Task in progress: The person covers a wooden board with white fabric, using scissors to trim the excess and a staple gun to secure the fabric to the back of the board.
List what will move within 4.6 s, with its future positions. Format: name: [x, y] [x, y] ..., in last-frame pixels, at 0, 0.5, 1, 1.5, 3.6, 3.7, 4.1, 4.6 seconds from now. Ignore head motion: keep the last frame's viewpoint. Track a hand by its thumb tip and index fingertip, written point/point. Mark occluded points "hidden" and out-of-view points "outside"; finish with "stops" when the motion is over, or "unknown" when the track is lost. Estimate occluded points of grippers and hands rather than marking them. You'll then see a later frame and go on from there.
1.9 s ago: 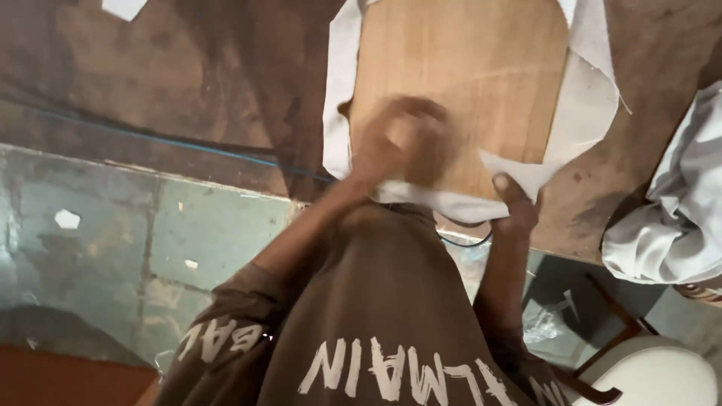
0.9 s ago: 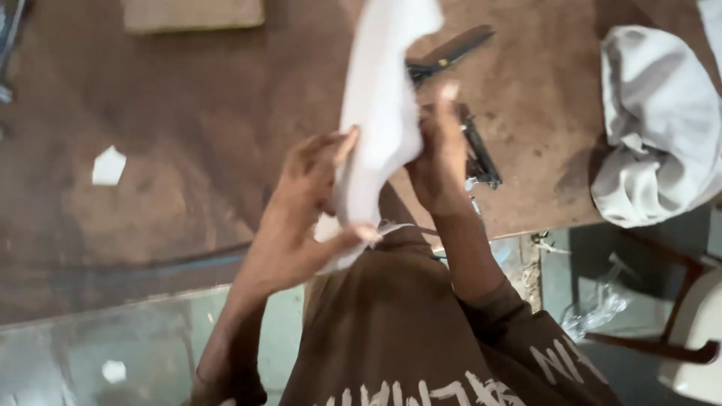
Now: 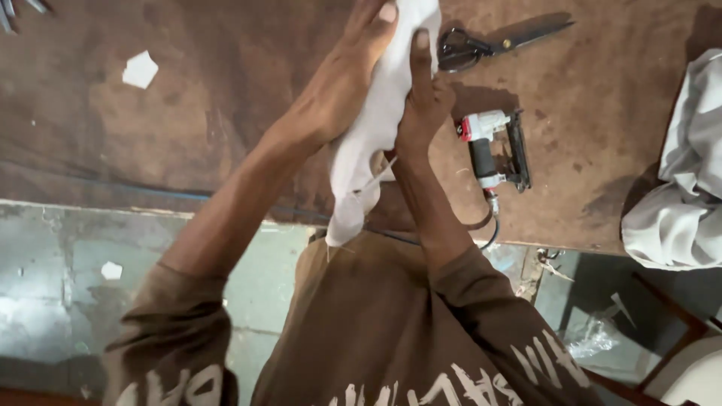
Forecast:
wooden board covered with white fabric: [381, 118] [398, 123] [418, 119] [419, 121] [398, 161] [398, 157] [395, 168] [405, 145]
silver and red pneumatic staple gun: [493, 147] [493, 147] [509, 111] [499, 72] hidden [485, 106] [448, 140] [423, 176]
left hand: [385, 18]/outside [386, 71]/[385, 47] [392, 83]/outside [398, 84]/outside [361, 139]/[349, 90] [362, 142]/[349, 86] [380, 150]/[376, 86] [362, 166]/[370, 87]
right hand: [425, 40]/[399, 77] [433, 105]/[445, 122] [496, 122]/[494, 123] [488, 89]/[479, 80] unknown

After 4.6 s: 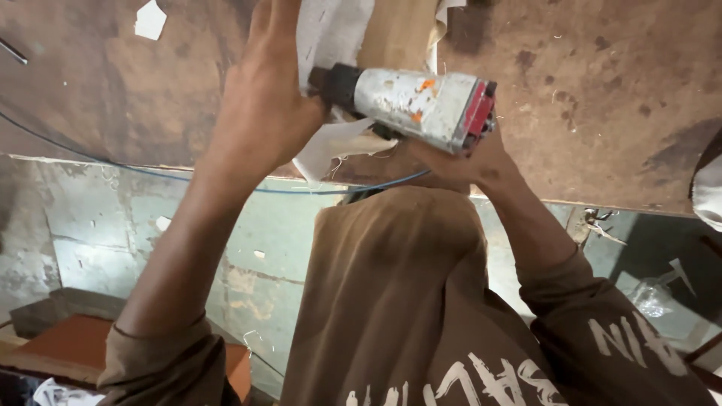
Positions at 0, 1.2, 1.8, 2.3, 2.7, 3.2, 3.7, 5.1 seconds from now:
wooden board covered with white fabric: [363, 56] [353, 67] [417, 55] [348, 84] [333, 96] [368, 77] [362, 50] [347, 27]
silver and red pneumatic staple gun: [406, 104] [405, 137] [572, 90] [628, 98] stops
left hand: [315, 89]/outside [314, 124]/[234, 31] [399, 146]/[411, 124] [372, 163]/[348, 122] [374, 194]/[384, 167] [318, 75]/[259, 33] [302, 66]/[271, 38] [249, 55]/[255, 64]
right hand: [415, 131]/[410, 98] [392, 168]/[391, 118] [535, 110]/[578, 81] [364, 211]/[351, 169] [483, 85]/[483, 56] [436, 119]/[485, 93] [326, 63]/[384, 15] [451, 59]/[457, 48]

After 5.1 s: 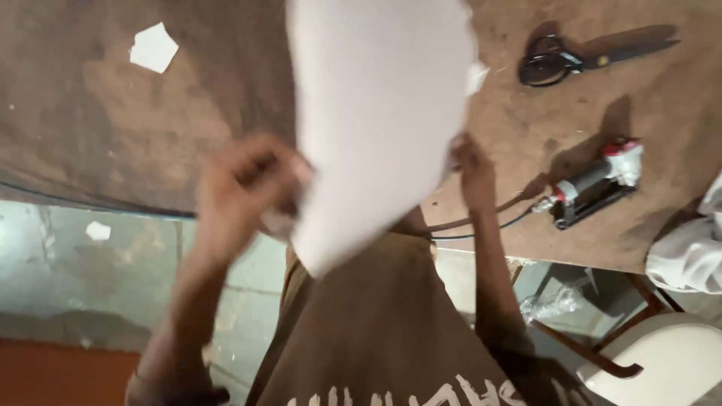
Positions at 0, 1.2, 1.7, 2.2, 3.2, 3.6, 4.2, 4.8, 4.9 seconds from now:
wooden board covered with white fabric: [378, 118] [517, 178] [480, 160] [401, 179] [394, 164] [397, 169] stops
large black scissors: [589, 61] [589, 61] [589, 61] [589, 61] [525, 164] [434, 151] [452, 135] [451, 145] [449, 147]
left hand: [303, 169]/[302, 171] [539, 22]/[554, 23] [416, 114]/[414, 36] [432, 79]/[402, 59] [409, 64]/[387, 46] [420, 72]/[395, 62] [420, 77]/[395, 65] [422, 74]/[398, 50] [419, 76]/[395, 55]
right hand: [459, 146]/[460, 132] [574, 256]/[590, 236] [577, 181]/[611, 162] [540, 100]/[527, 97] [525, 192]/[499, 195] [414, 201]/[434, 191] [431, 183]/[458, 181] [421, 194]/[453, 191] [415, 195]/[448, 200]

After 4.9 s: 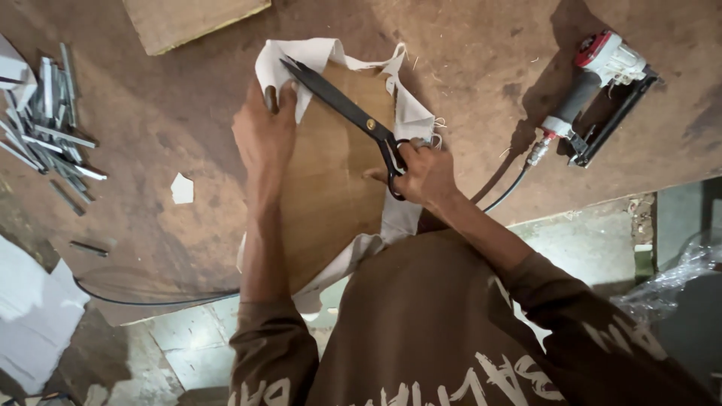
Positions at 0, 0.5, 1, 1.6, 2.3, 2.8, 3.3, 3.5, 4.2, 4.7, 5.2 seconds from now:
wooden board covered with white fabric: [333, 167] [332, 172] [322, 157] [265, 63] [269, 44] [283, 60] [295, 85] [298, 76] [307, 70] [335, 52] [286, 58]
silver and red pneumatic staple gun: [598, 95] [598, 95] [598, 95] [598, 95] [598, 95] [598, 95] [626, 39] [632, 47] [494, 62] [376, 159] [518, 14]
large black scissors: [364, 120] [365, 100] [452, 92] [425, 80] [428, 76] stops
left hand: [290, 85]/[270, 80] [288, 84]/[269, 87] [254, 87]/[234, 80] [269, 153]/[218, 152] [263, 139]/[198, 127] [251, 135]/[203, 102] [259, 136]/[205, 93] [281, 132]/[223, 91] [289, 123]/[229, 73] [301, 121]/[203, 49] [266, 118]/[198, 69]
right hand: [367, 174]/[405, 163] [387, 142]/[402, 125] [445, 126]/[462, 125] [438, 120]/[448, 104] [301, 104]/[300, 109] [298, 143]/[287, 132] [559, 39]/[608, 26] [566, 41]/[642, 20] [502, 92]/[487, 71] [391, 167]/[369, 145] [487, 37]/[535, 2]

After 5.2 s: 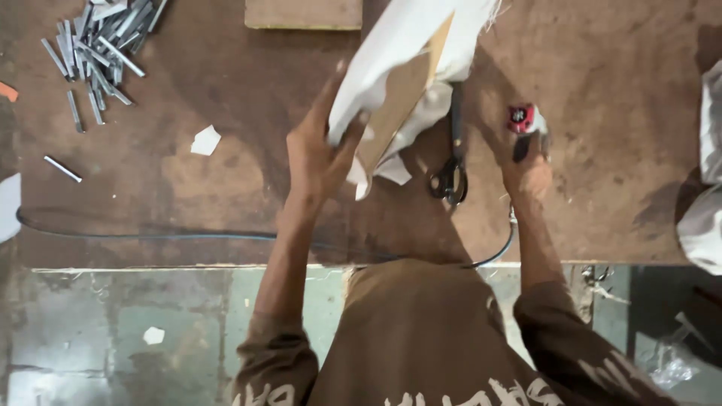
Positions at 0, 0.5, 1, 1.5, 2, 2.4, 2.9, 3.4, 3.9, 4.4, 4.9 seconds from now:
wooden board covered with white fabric: [400, 85] [387, 178] [428, 166] [413, 158] [443, 152] [426, 170] [420, 165] [361, 147] [396, 145] [407, 161] [380, 173]
silver and red pneumatic staple gun: [526, 135] [558, 175] [558, 175] [558, 175] [541, 178] [547, 183] [482, 170] [491, 152] [543, 154] stops
left hand: [364, 118]/[338, 68] [319, 252]/[313, 192] [452, 91]/[447, 81] [457, 86]/[447, 72] [477, 117]/[472, 99] [458, 127]/[467, 77] [437, 122]/[456, 38] [399, 53]/[388, 20] [396, 12]/[416, 30] [376, 114]/[394, 115] [368, 64]/[375, 46]
right hand: [497, 147]/[532, 137] [494, 120]/[451, 149] [447, 127]/[455, 132] [430, 142]/[429, 131] [501, 182]/[534, 178] [536, 202]/[528, 192] [454, 205]/[456, 180] [479, 173]/[500, 155] [448, 47]/[408, 90] [443, 70]/[426, 95] [407, 71]/[387, 94]

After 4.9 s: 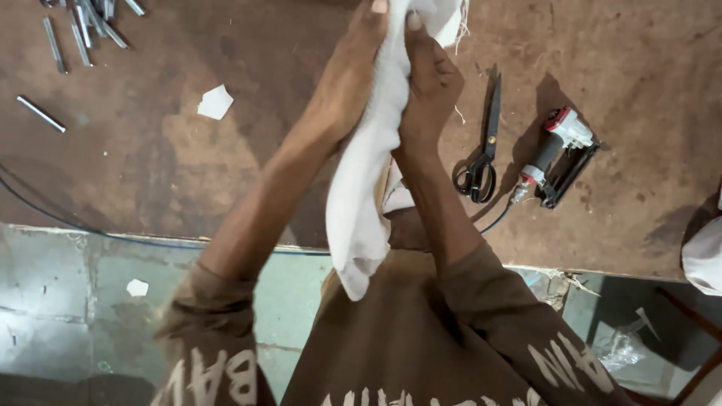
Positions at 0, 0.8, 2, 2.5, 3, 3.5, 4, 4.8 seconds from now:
wooden board covered with white fabric: [372, 147] [342, 146] [362, 155] [374, 138] [364, 137] [353, 136] [324, 175] [354, 143]
silver and red pneumatic staple gun: [560, 156] [538, 138] [450, 119] [486, 126] [522, 149] [522, 149] [522, 149] [527, 136]
left hand: [373, 9]/outside [349, 68]/[349, 52] [379, 84]/[389, 43] [365, 80]/[375, 21] unknown
right hand: [420, 25]/[393, 52] [501, 153]/[547, 143] [439, 150]/[441, 120] [477, 148]/[484, 133] [458, 134]/[460, 130] [393, 54]/[366, 95] [363, 52]/[354, 85] [522, 128]/[520, 138]

